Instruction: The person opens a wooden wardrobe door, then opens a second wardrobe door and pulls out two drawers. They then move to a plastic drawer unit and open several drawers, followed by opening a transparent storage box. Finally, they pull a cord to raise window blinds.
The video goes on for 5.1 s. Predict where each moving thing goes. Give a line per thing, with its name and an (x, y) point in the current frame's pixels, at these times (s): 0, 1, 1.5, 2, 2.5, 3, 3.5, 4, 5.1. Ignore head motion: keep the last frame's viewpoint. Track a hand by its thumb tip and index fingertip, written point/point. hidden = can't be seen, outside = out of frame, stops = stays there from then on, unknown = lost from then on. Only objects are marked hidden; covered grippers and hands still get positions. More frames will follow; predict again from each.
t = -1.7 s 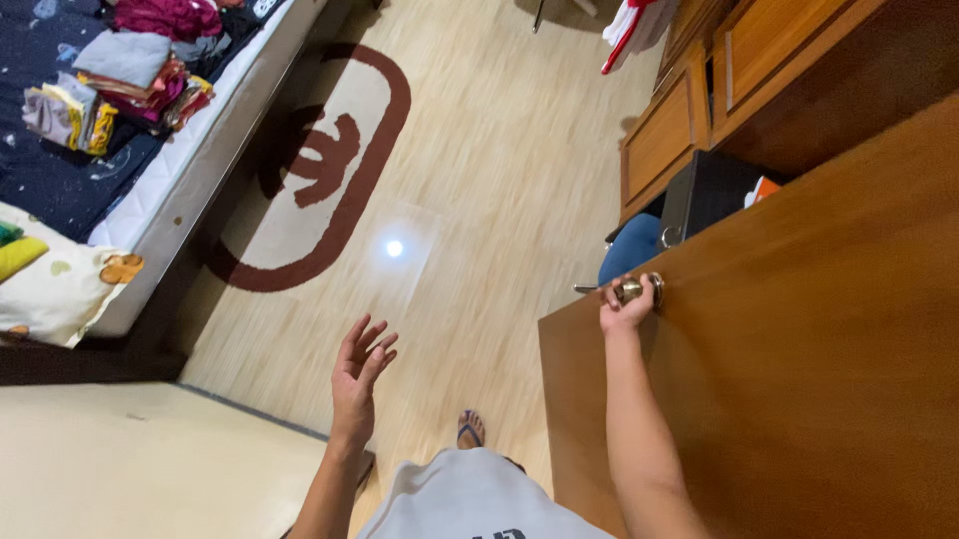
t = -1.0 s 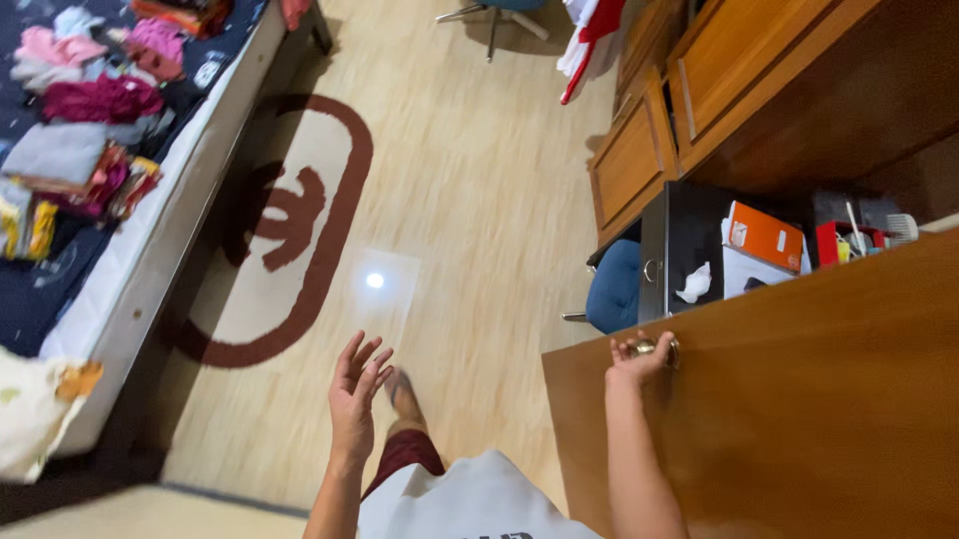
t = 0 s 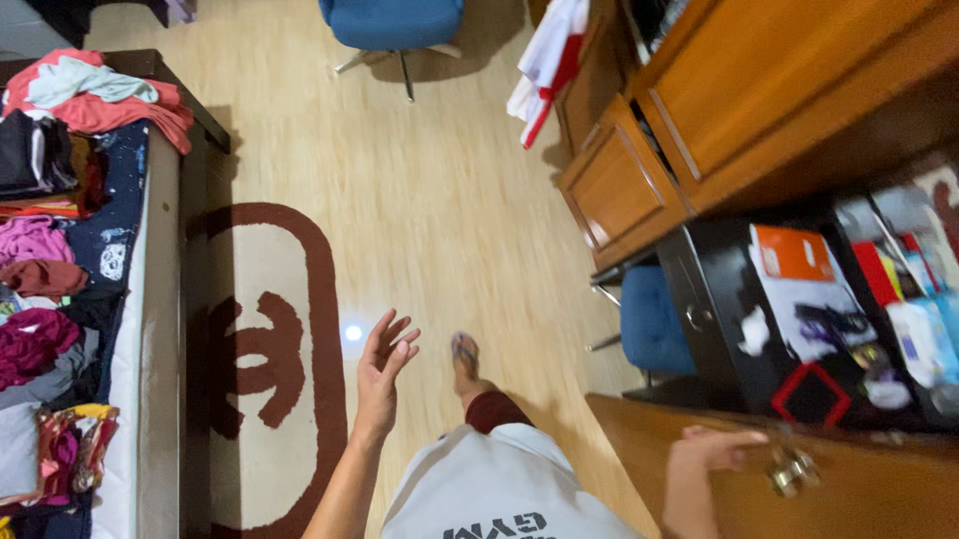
tall wooden wardrobe door: (764, 82) (764, 82) (843, 25) (790, 169) (776, 248) (776, 259) (773, 254) (755, 220) (728, 147)
tall wooden wardrobe door: (592, 67) (592, 67) (592, 67) outside outside outside outside outside outside
left hand: (406, 342)/(394, 310) outside outside outside outside outside outside outside outside
right hand: (771, 434)/(736, 432) outside outside (643, 34)/(674, 63) (613, 136)/(605, 176) (613, 163)/(589, 204) (613, 164)/(590, 205) (611, 143)/(590, 190) (637, 3)/(669, 23)

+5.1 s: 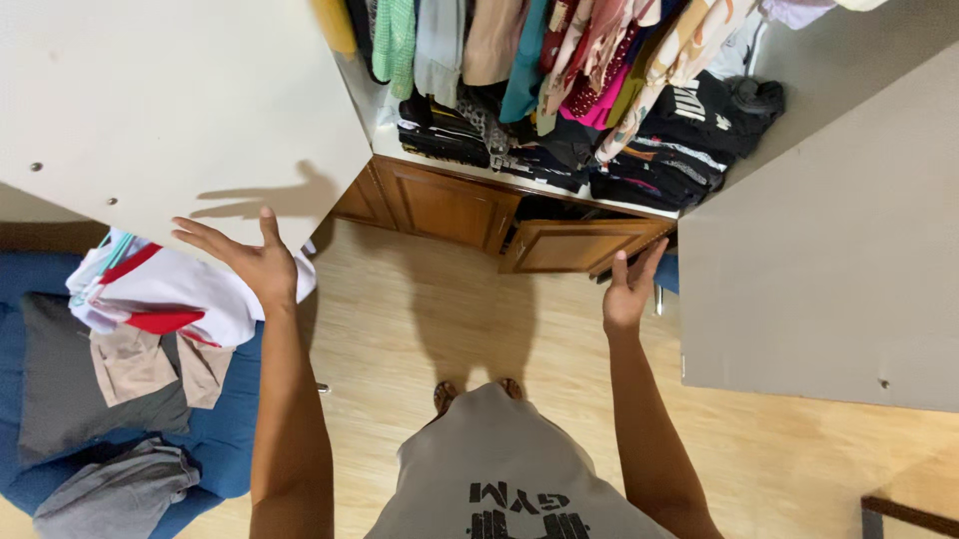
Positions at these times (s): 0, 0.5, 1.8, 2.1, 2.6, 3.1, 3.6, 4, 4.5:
tall wooden wardrobe door: (172, 120) (54, 38) stops
small wooden cabinet door: (577, 246) (577, 246) (629, 294) (631, 298) (617, 301) stops
small wooden cabinet door: (447, 207) (447, 207) (447, 207) (447, 207) (453, 195) (400, 226) (379, 235) (348, 271) (348, 271)
left hand: (270, 209)/(177, 222) (398, 247)/(344, 218) (513, 269)/(486, 241) (500, 262)/(471, 237) (458, 259)/(422, 242) (429, 283)/(395, 271) (372, 323)/(335, 313) (330, 360)/(291, 358) (162, 407)/(132, 401)
right hand: (620, 254)/(663, 235) (550, 277)/(562, 263) (629, 335)/(641, 326) (564, 305)/(590, 291) (505, 199)/(516, 195) (416, 294)/(426, 297) (377, 310)/(392, 308) (383, 339)/(397, 336) (225, 386)/(213, 370)

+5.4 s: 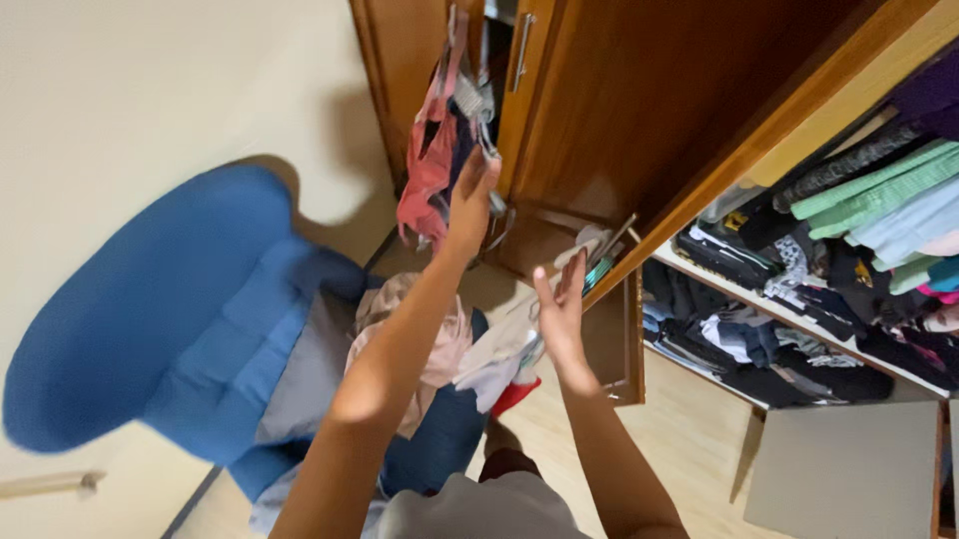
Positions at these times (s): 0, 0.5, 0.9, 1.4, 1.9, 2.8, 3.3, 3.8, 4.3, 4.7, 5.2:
tall wooden wardrobe door: (412, 75) (410, 1) outside (299, 33) (277, 49) (283, 62) (289, 38) (285, 45) (298, 57) stops
tall wooden wardrobe door: (607, 97) (607, 97) (607, 97) (607, 97) (607, 97) (714, 178) (771, 202) (748, 208) stops
white drawer with knob: hidden hidden hidden hidden hidden (621, 117) (621, 117) (621, 117) (621, 117) (628, 117) (613, 148)
left hand: (493, 166)/(481, 149) (499, 42)/(487, 35) (438, 85)/(417, 67) (296, 88)/(292, 71) (258, 84)/(260, 74) (268, 86)/(264, 75) (301, 95)/(288, 84) (321, 117)/(303, 100) (424, 191)/(411, 175) (432, 193)/(426, 179) (468, 178)/(466, 163)
right hand: (538, 272)/(582, 249) (527, 255)/(581, 233) (501, 175)/(552, 157) (526, 103)/(565, 98) (500, 80)/(525, 56) (570, 243)/(578, 250) (618, 273)/(675, 271) (514, 261)/(559, 240) (579, 138)/(605, 150) (624, 116)/(628, 118) (600, 169)/(599, 172)

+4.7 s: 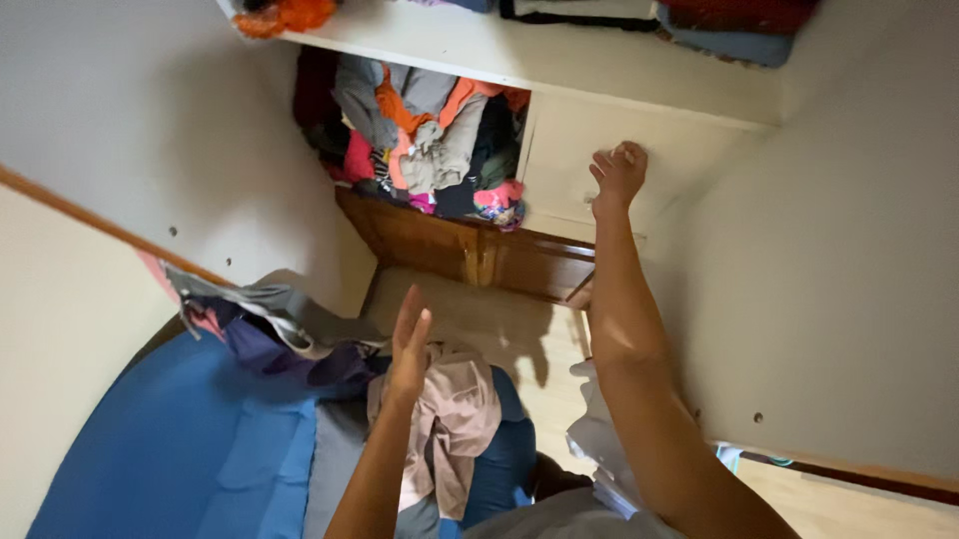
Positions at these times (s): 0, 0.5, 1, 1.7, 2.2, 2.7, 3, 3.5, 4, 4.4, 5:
white drawer with knob: (629, 153) (626, 203) (625, 236) (624, 236) (624, 236) (635, 168) (635, 168) (628, 176) (626, 178) (620, 187) (619, 176)
white drawer with knob: (577, 199) hidden hidden hidden (623, 231) (626, 233) (623, 235) (623, 240) (623, 238) (623, 234) (610, 233)
left hand: (427, 316)/(412, 289) (466, 288)/(455, 260) (500, 285)/(490, 253) (575, 283)/(541, 233) (599, 205)/(568, 162) (636, 188)/(624, 176) (629, 186)/(621, 179) (624, 188)/(619, 187) (623, 189)/(615, 191) (620, 192)/(605, 193) (625, 190)/(619, 175)
right hand: (619, 145)/(623, 144) (610, 219)/(609, 221) (592, 269)/(603, 260) (552, 282)/(544, 247) (604, 211)/(590, 182) (603, 196)/(593, 179) (587, 201)/(587, 193) (584, 203)/(591, 198) (591, 194)/(586, 188) (612, 195)/(602, 179) (589, 228)/(586, 226)

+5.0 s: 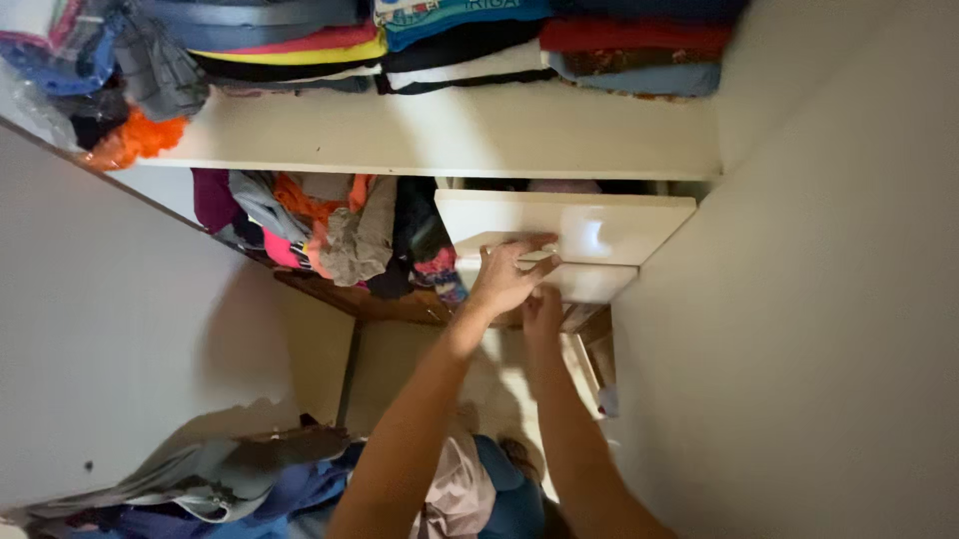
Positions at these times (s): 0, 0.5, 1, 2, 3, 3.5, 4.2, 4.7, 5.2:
white drawer with knob: (563, 225) (564, 255) (566, 273) (590, 267) stops
white drawer with knob: (569, 281) (555, 331) (554, 353) (546, 349) stops
small wooden cabinet door: (375, 304) (375, 304) (375, 304) (375, 304) (349, 321) (320, 334) (314, 348) stops
small wooden cabinet door: (509, 317) (509, 317) (509, 317) (509, 317) (509, 317) (428, 312) (432, 359) (451, 389) (469, 419)
left hand: (558, 263)/(552, 241) (557, 302)/(555, 280) (559, 337)/(556, 308) (409, 395)/(405, 381) (368, 374)/(356, 367) (396, 381)/(363, 371) (412, 392)/(375, 383) (417, 415)/(388, 401) (410, 461)/(373, 443)
right hand: (545, 279)/(542, 277) (540, 345)/(541, 348) (538, 366)/(540, 368) (421, 362)/(425, 361) (373, 395)/(380, 392) (436, 330)/(447, 330) (442, 376)/(456, 371) (452, 408)/(473, 404) (464, 436)/(491, 424)

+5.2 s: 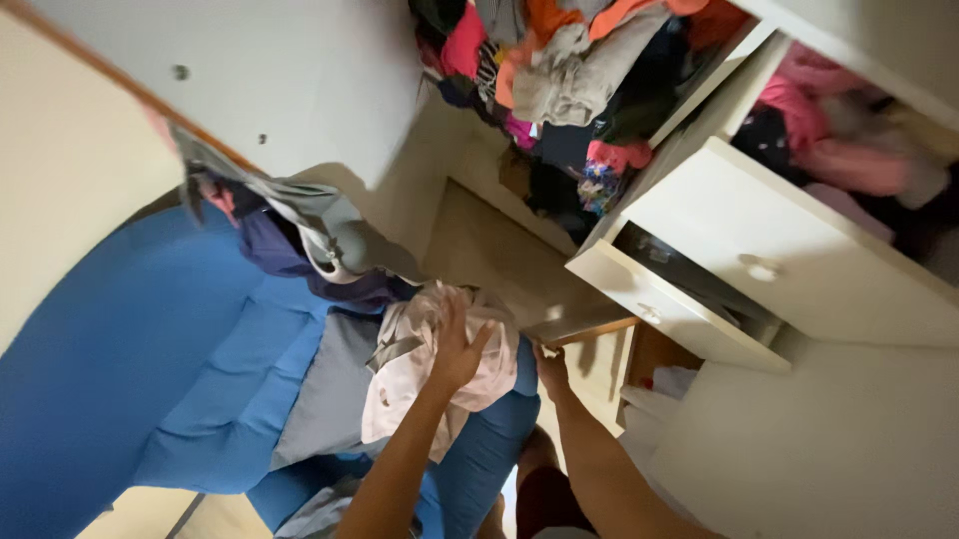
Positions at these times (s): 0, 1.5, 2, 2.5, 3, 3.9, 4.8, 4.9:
left hand: (492, 327)/(459, 291) outside outside outside outside outside outside outside
right hand: (530, 334)/(551, 337) outside outside outside outside outside outside outside

